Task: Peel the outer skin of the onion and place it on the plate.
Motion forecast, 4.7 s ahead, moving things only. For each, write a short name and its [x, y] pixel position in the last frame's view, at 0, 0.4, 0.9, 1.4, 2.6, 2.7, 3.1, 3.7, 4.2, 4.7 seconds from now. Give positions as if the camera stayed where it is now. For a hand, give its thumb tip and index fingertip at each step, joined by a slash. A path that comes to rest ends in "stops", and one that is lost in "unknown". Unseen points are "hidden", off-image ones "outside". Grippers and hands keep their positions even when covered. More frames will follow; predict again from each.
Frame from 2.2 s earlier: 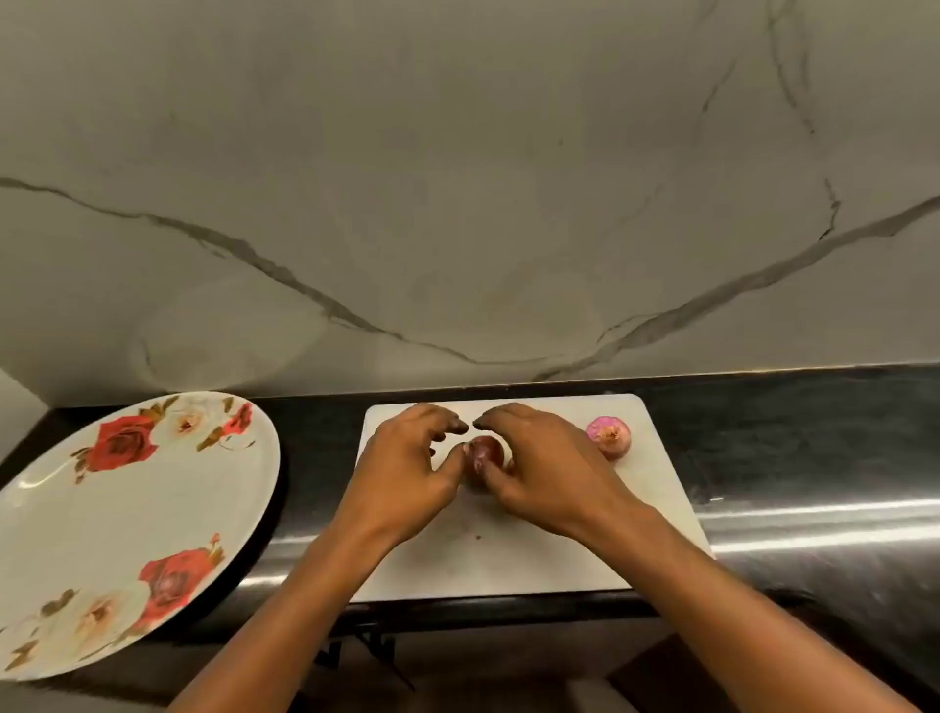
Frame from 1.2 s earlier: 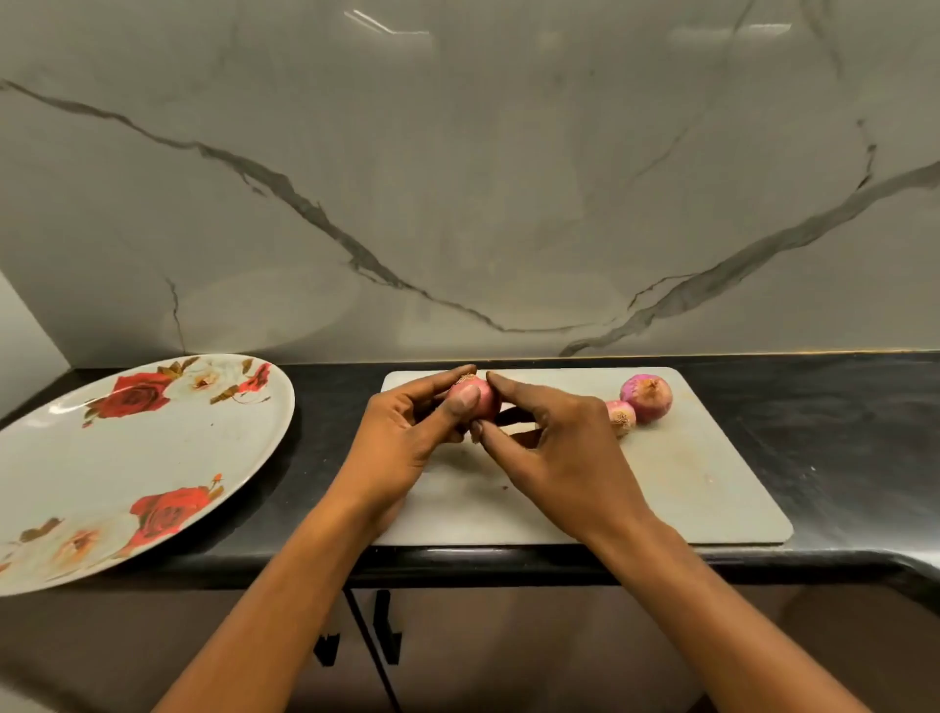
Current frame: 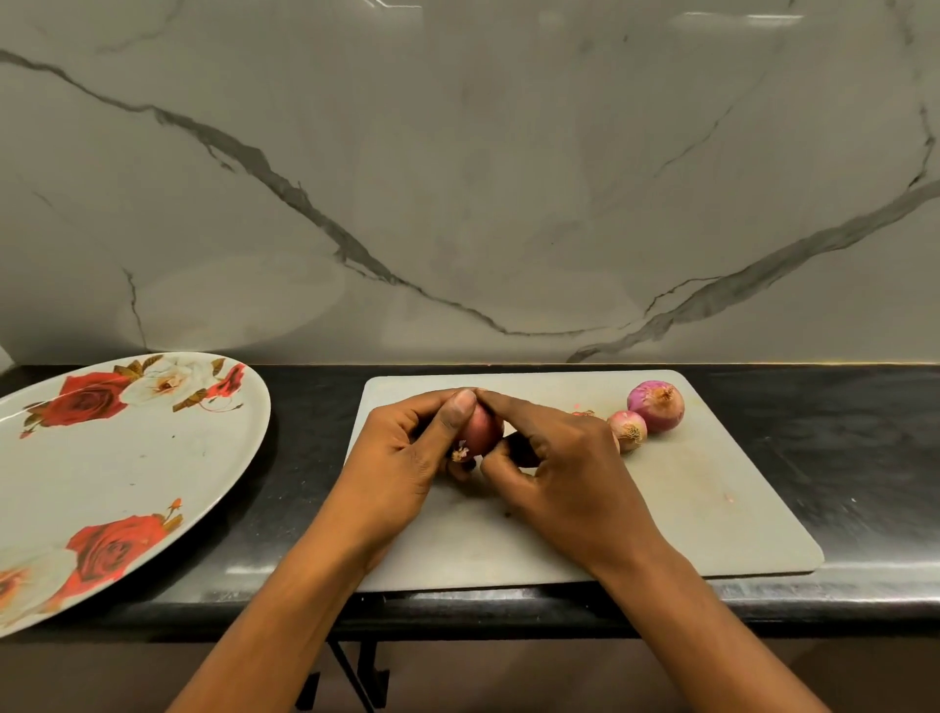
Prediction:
small red onion: [477, 429] [478, 431] [472, 424] [486, 427] [459, 413] [468, 414] [462, 423] [463, 441] [502, 399] [486, 407]
large piece of red onion skin: hidden hidden hidden hidden hidden hidden hidden hidden [431, 454] [434, 479]
left hand: [463, 401]/[494, 406] [462, 405]/[486, 410] [451, 396]/[477, 403] [468, 421]/[479, 395] [435, 388]/[463, 376] [441, 393]/[472, 378] [455, 412]/[466, 386] [437, 397]/[453, 401] [437, 408]/[445, 403] [458, 423]/[464, 392]
right hand: [490, 443]/[473, 383] [469, 452]/[468, 390] [491, 434]/[484, 380] [486, 444]/[479, 397] [482, 440]/[490, 366] [464, 451]/[485, 368] [466, 457]/[470, 378] [445, 483]/[458, 380] [485, 425]/[498, 360] [477, 432]/[480, 367]

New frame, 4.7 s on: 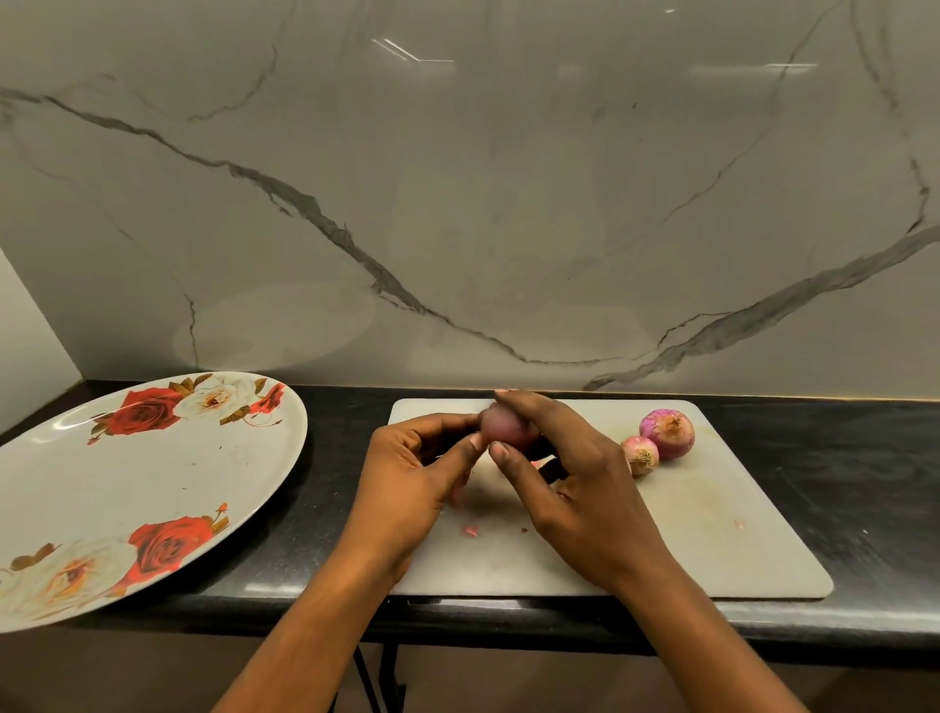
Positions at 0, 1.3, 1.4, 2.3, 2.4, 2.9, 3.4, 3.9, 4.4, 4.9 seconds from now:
small red onion: [507, 426] [501, 433] [503, 430] [503, 440] [503, 441] [503, 441] [499, 433] [488, 431] [501, 436] [490, 427]
large piece of red onion skin: [458, 491] [488, 500] stops
left hand: [481, 441]/[487, 413] [490, 440]/[496, 407] [489, 441]/[496, 403] [499, 463]/[501, 405] [499, 463]/[500, 407] [496, 467]/[497, 408] [486, 450]/[493, 400] [491, 465]/[477, 404] [496, 460]/[491, 406] [481, 447]/[487, 393]
right hand: [499, 449]/[502, 390] [518, 431]/[493, 408] [519, 437]/[499, 402] [521, 455]/[510, 417] [524, 456]/[509, 416] [516, 460]/[511, 415] [526, 455]/[515, 407] [516, 453]/[514, 447] [536, 448]/[523, 464] [521, 453]/[523, 453]

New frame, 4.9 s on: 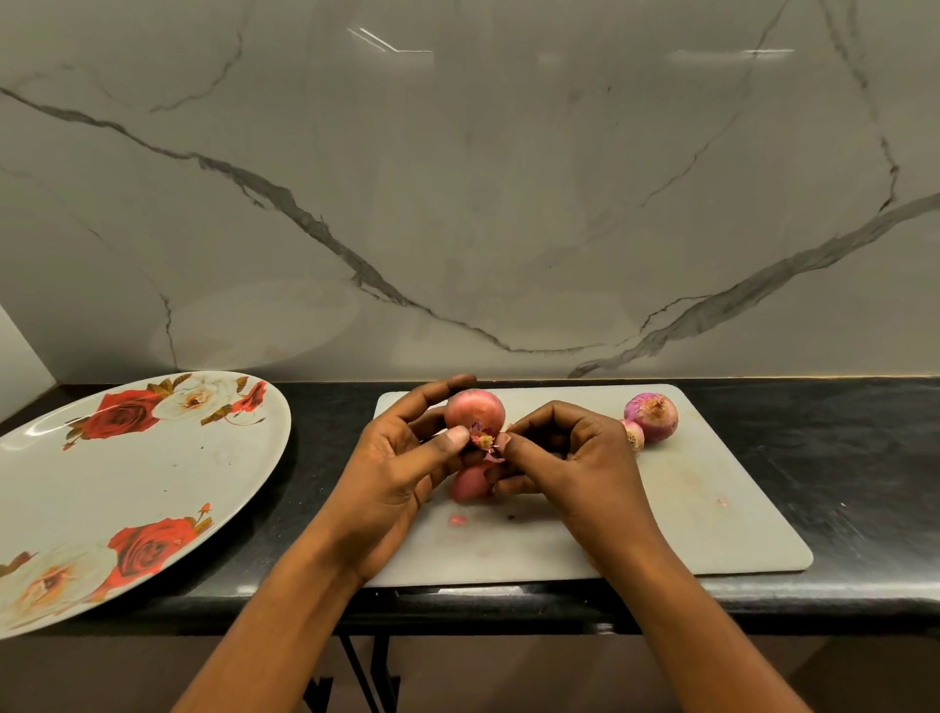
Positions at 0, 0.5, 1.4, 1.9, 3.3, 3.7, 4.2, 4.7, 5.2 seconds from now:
left hand: [465, 437]/[471, 383] [471, 434]/[468, 379] [473, 446]/[471, 394] [458, 424]/[470, 392] [458, 425]/[472, 393] [456, 420]/[467, 379] [467, 437]/[476, 391] [472, 437]/[482, 393] [466, 431]/[465, 386]
right hand: [506, 441]/[507, 441] [511, 432]/[513, 403] [510, 434]/[499, 429] [521, 433]/[521, 420] [523, 434]/[515, 415] [520, 436]/[514, 402] [487, 446]/[497, 391] [517, 441]/[506, 392] [491, 435]/[488, 445]

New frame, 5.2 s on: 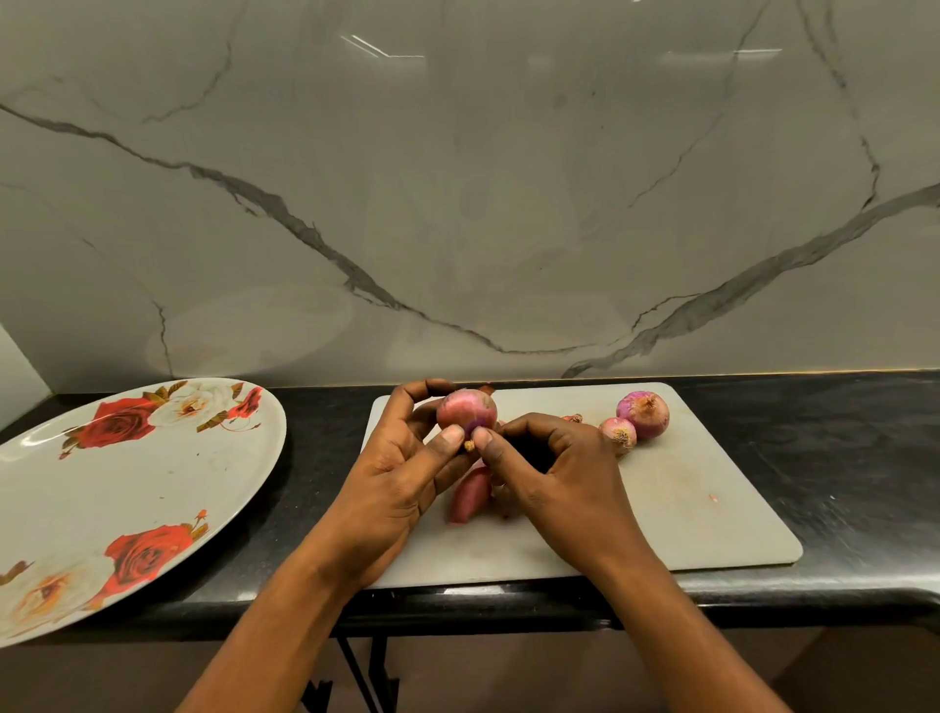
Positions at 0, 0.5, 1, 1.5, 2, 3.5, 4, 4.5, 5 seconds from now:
small red onion: [466, 415] [458, 413] [464, 417] [465, 419] [469, 420] [470, 435] stops
right hand: [484, 435]/[480, 446] [497, 440]/[490, 449] [508, 438]/[502, 417] [487, 442]/[482, 456] [496, 437]/[484, 453] [513, 441]/[494, 417] [496, 440]/[492, 427] [504, 438]/[504, 429] [491, 443]/[492, 403]

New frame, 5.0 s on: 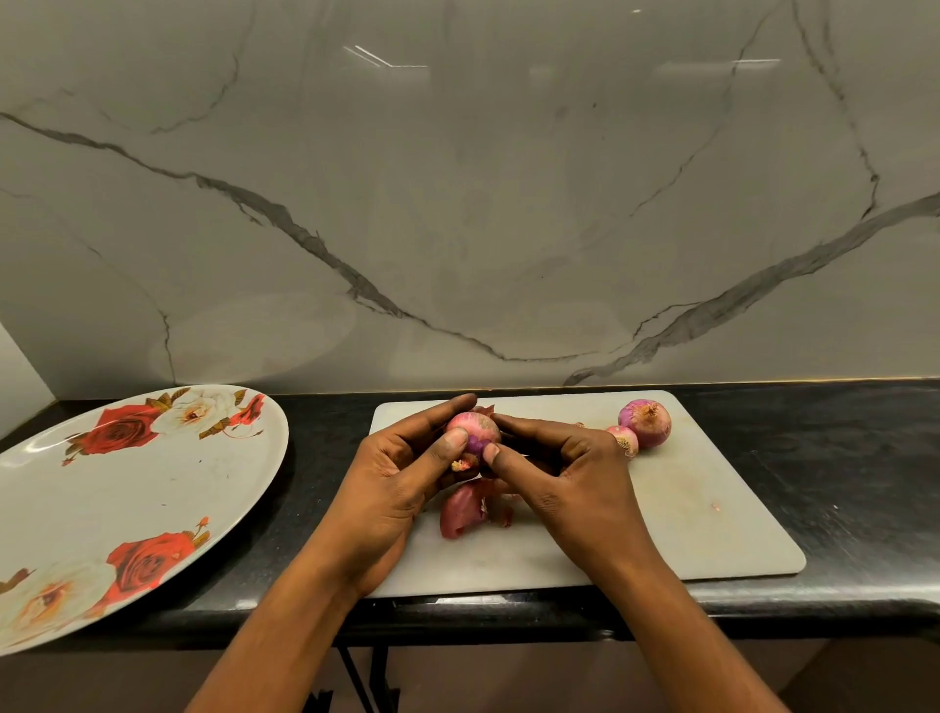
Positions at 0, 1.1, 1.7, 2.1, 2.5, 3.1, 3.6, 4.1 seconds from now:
right hand: [492, 451]/[493, 411] [526, 447]/[507, 426] [495, 456]/[492, 416] [518, 443]/[503, 419] [506, 444]/[503, 425] [489, 451]/[491, 411] [515, 440]/[501, 422] [490, 453]/[494, 409]

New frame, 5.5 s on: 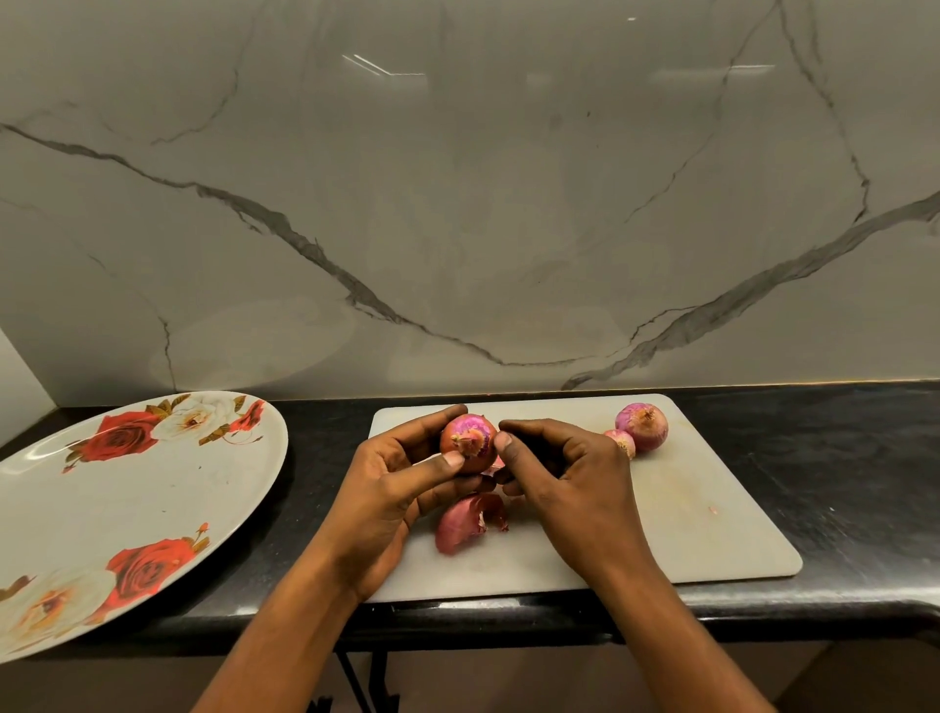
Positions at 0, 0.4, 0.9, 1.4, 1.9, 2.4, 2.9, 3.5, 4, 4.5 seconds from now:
left hand: [458, 463]/[465, 414] [461, 466]/[468, 414] [456, 458]/[461, 412] [455, 455]/[459, 405] [456, 459]/[464, 410] [454, 458]/[462, 412] [457, 457]/[461, 406] [449, 443]/[460, 402] [472, 473]/[470, 400] [472, 474]/[470, 402]

